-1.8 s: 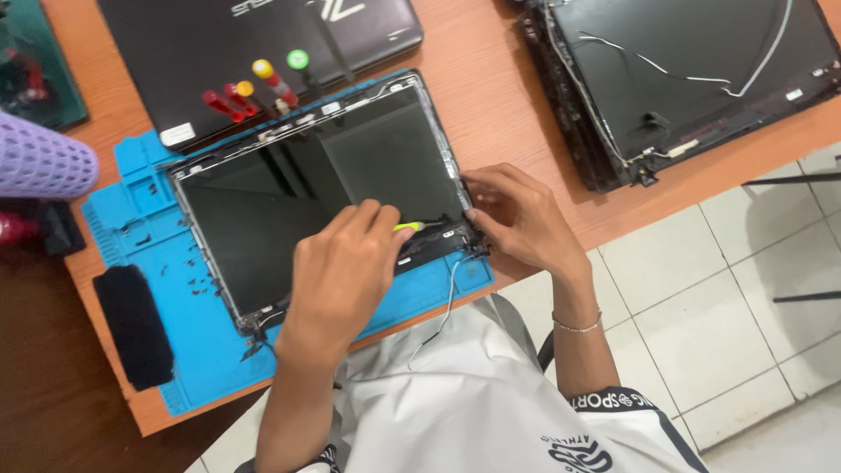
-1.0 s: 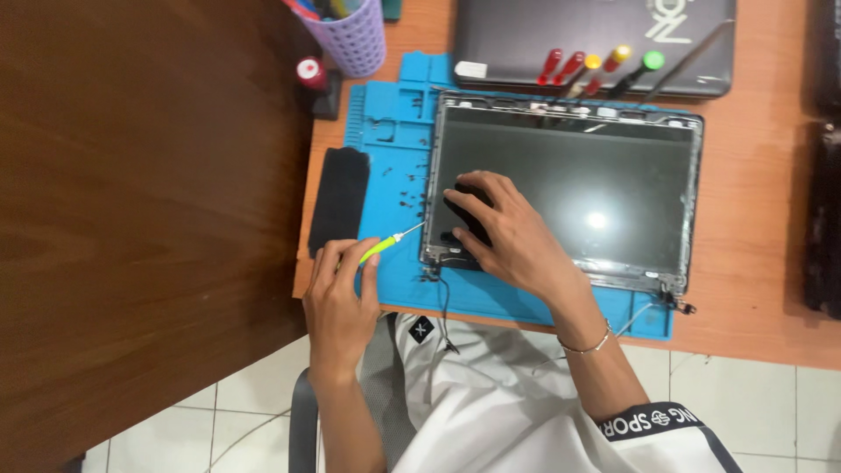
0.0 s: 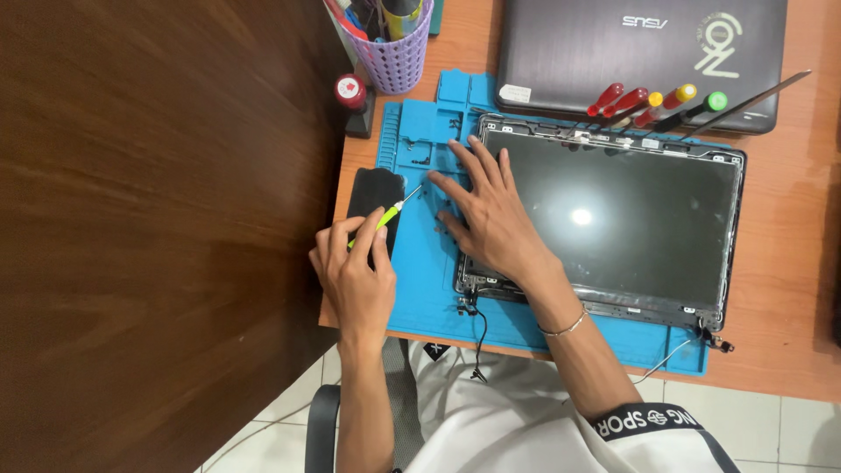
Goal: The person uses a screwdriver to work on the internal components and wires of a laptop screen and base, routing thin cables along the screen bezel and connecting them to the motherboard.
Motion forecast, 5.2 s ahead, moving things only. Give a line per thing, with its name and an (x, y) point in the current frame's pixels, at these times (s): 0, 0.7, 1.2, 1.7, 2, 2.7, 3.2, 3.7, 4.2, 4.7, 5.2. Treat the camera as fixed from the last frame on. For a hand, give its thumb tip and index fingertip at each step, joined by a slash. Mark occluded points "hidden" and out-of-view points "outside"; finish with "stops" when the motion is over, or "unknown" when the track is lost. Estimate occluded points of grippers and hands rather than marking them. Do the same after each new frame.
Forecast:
lime green precision screwdriver: (386, 217) (389, 205) (389, 203) (399, 214) (485, 230) (740, 331) (797, 383) (815, 398) hidden hidden hidden
left hand: (384, 232)/(382, 213) (389, 219)/(386, 200) (386, 220)/(383, 201) (403, 218)/(394, 213) (484, 236)/(478, 228) (743, 333)/(739, 320) (824, 389)/(790, 369) (835, 397)/(817, 383) (812, 407)/outside (837, 438)/outside outside
right hand: (442, 218)/(432, 173) (432, 207)/(426, 161) (432, 205)/(428, 161) (485, 197)/(479, 166) (571, 232)/(580, 226) (730, 344)/(745, 320) (723, 381)/(745, 339) (722, 388)/(749, 342) (727, 391)/(749, 347) (738, 404)/(750, 347) (729, 394)/(747, 350)

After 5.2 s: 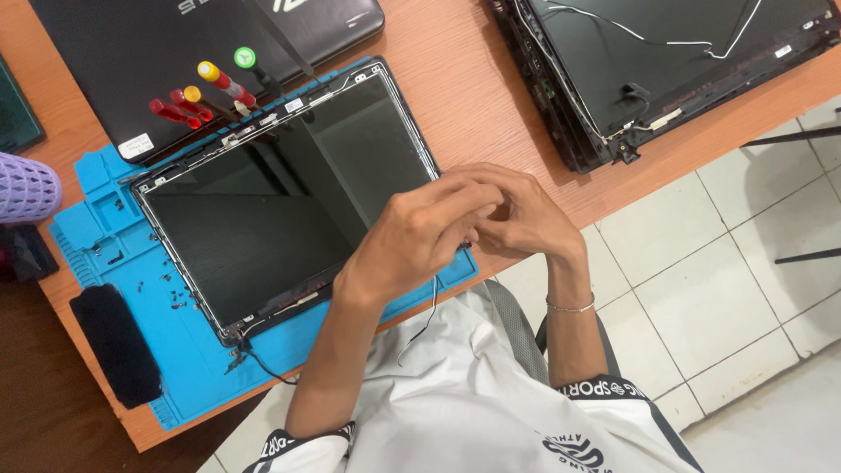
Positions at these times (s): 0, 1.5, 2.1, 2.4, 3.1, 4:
left hand: (475, 210)/(491, 194) (467, 199)/(476, 211) (472, 225)/(476, 220) (472, 223)/(470, 218) (466, 211)/(475, 208) (452, 206)/(462, 221)

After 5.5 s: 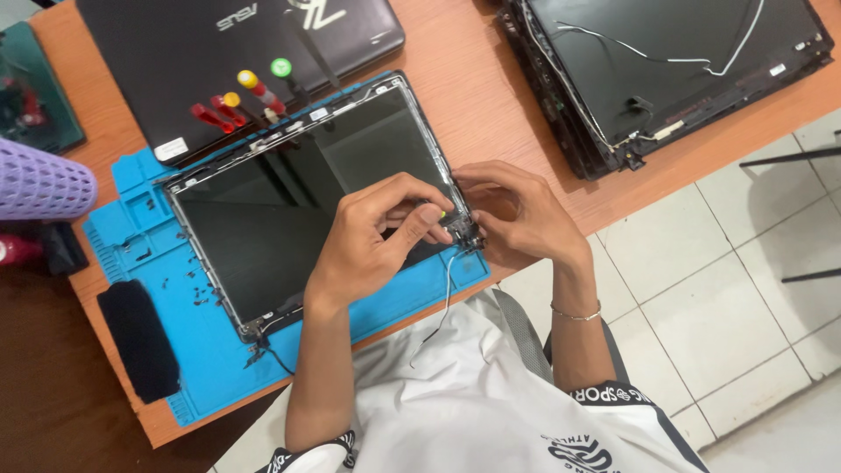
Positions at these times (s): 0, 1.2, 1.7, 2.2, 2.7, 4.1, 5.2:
lime green precision screwdriver: (443, 212) (61, 328) (63, 321) (64, 323) (97, 308) (456, 229) (494, 243)
left hand: (438, 207)/(444, 207) (31, 369)/(73, 344) (34, 361)/(80, 339) (33, 366)/(81, 341) (53, 341)/(105, 323) (461, 215)/(466, 216) (504, 254)/(500, 233)
right hand: (478, 218)/(457, 174) (161, 280)/(114, 256) (164, 282)/(121, 271) (169, 280)/(122, 262) (196, 247)/(178, 239) (474, 225)/(469, 202) (482, 257)/(478, 204)

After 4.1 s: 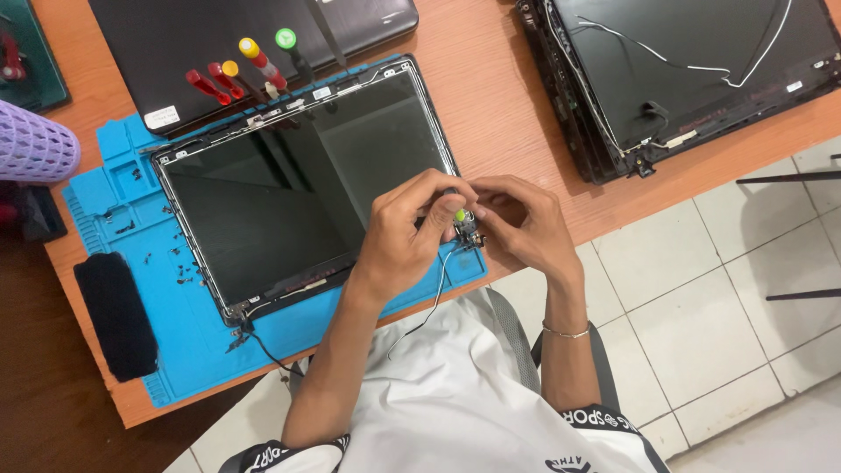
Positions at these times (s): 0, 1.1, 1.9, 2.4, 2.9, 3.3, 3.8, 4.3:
lime green precision screwdriver: (459, 210) (496, 227) hidden hidden hidden hidden hidden hidden
left hand: (465, 196)/(469, 198) (505, 240)/(503, 218) (481, 229)/(473, 222) (487, 236)/(488, 225) (466, 232)/(474, 210) (451, 250)/(472, 226) (443, 245)/(453, 226) (451, 249)/(467, 222)
right hand: (474, 210)/(471, 186) (480, 242)/(480, 189) (482, 220)/(478, 192) (478, 224)/(479, 189) (487, 215)/(482, 191) stops

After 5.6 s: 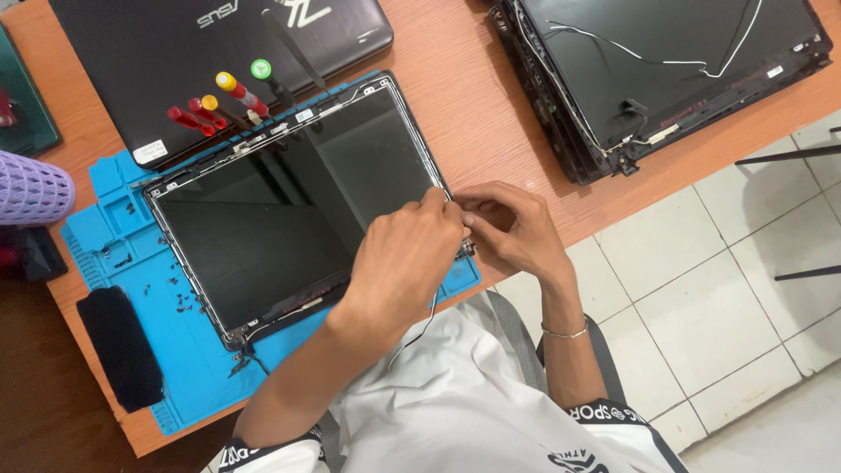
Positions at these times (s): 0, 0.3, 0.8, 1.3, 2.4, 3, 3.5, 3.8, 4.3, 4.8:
lime green precision screwdriver: hidden hidden hidden (356, 243) (127, 342) (134, 339) (108, 355) (125, 285) (254, 169) (286, 78)
left hand: (431, 241)/(439, 219) (458, 231)/(440, 227) (447, 232)/(426, 234) (343, 261)/(327, 263) (74, 383)/(72, 366) (81, 377)/(78, 360) (60, 368)/(49, 367) (58, 297)/(50, 292) (202, 166)/(181, 153) (267, 76)/(244, 60)
right hand: (462, 221)/(458, 195) (463, 220)/(459, 194) (464, 220)/(459, 196) (429, 215)/(418, 189) (145, 310)/(97, 288) (149, 309)/(98, 298) (143, 306)/(103, 276) (190, 254)/(164, 217) (321, 170)/(310, 134) (333, 120)/(323, 88)

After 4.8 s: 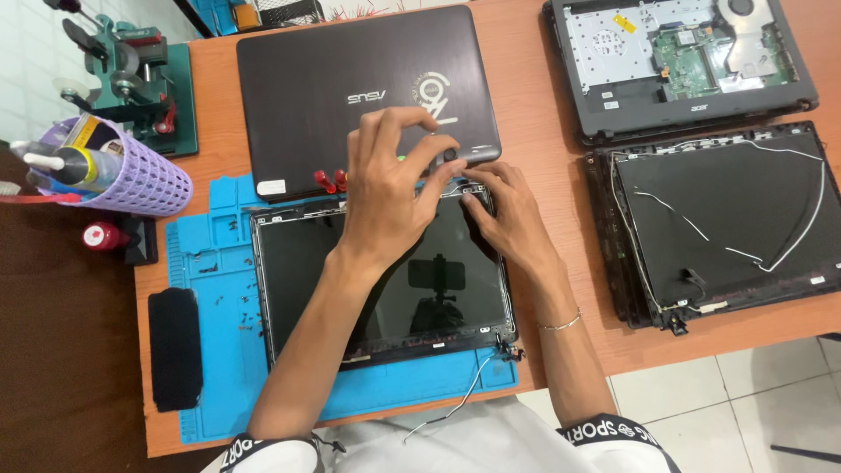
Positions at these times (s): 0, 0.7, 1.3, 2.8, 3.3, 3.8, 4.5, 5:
left hand: (461, 166)/(451, 150) (459, 150)/(451, 137) (458, 151)/(448, 137) (510, 346)/(501, 323) (521, 384)/(524, 366) (524, 383)/(533, 375) (503, 378)/(520, 373) (498, 383)/(511, 380)
right hand: (464, 198)/(466, 172) (461, 193)/(461, 179) (458, 193)/(456, 174) (501, 256)/(504, 225) (507, 261)/(511, 233) (519, 251)/(512, 233) (516, 259)/(510, 230) (522, 258)/(523, 219)

